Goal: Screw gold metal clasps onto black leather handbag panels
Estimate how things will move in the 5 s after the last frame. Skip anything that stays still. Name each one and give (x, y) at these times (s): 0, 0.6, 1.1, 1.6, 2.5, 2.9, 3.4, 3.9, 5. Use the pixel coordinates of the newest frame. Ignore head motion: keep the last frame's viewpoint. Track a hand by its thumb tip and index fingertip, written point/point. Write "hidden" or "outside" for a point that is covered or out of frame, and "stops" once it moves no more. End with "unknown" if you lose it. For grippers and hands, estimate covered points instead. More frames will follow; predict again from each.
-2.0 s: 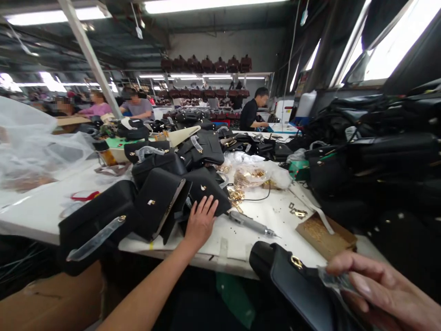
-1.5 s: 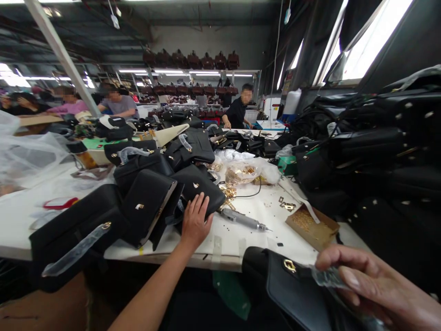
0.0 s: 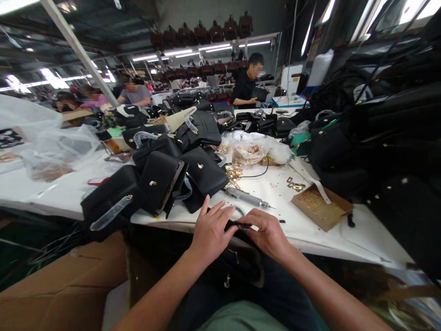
black leather handbag with open flap and zipper: (234, 257) (242, 246) (236, 245) (236, 256) (230, 237) (224, 236) (226, 239) (230, 244) (230, 245)
silver electric screwdriver: (246, 198) (246, 198) (246, 198) (240, 194) (269, 195) stops
small gold metal clasp: hidden hidden hidden hidden (235, 184) (233, 185) (238, 190) (236, 198) (232, 201)
left hand: (235, 226)/(238, 210) (240, 213)/(244, 214) (238, 213)/(241, 212) (237, 244)/(226, 251) (232, 212)/(224, 220) (229, 209)/(231, 209) (227, 210)/(228, 208) (228, 210)/(230, 210) (229, 205)/(231, 205)
right hand: (243, 225)/(237, 225) (247, 222)/(245, 214) (262, 227)/(264, 231) (244, 202)/(246, 193) (241, 185)/(243, 186) (236, 186)/(237, 187) (241, 190)/(240, 192) (236, 201)/(235, 200) (234, 203)/(230, 204)

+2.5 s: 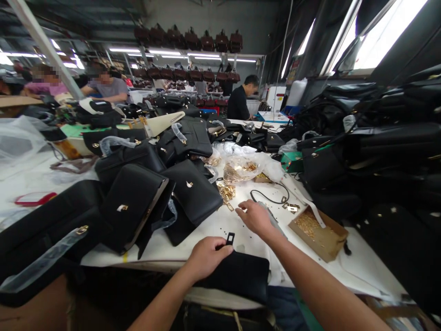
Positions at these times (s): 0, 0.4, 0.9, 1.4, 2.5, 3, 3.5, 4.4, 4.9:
black leather handbag with open flap and zipper: (231, 287) (223, 286) (226, 290) (234, 302) (234, 304) (234, 302) (234, 301) (234, 293) (234, 293)
small gold metal clasp: (231, 208) (228, 208) (237, 219) (239, 235) (234, 237) stops
left hand: (232, 249)/(221, 260) (228, 245)/(229, 244) (225, 246)/(226, 243) (229, 249)/(231, 248) (230, 242)/(232, 240) (231, 240)/(233, 238) (231, 239)/(233, 236) stops
right hand: (239, 210)/(240, 209) (232, 209)/(232, 210) (242, 219)/(240, 221) (240, 239)/(238, 237) (236, 240)/(231, 240) (237, 238)/(232, 242) (238, 239)/(232, 241) (238, 234)/(234, 238) (237, 244)/(232, 236)

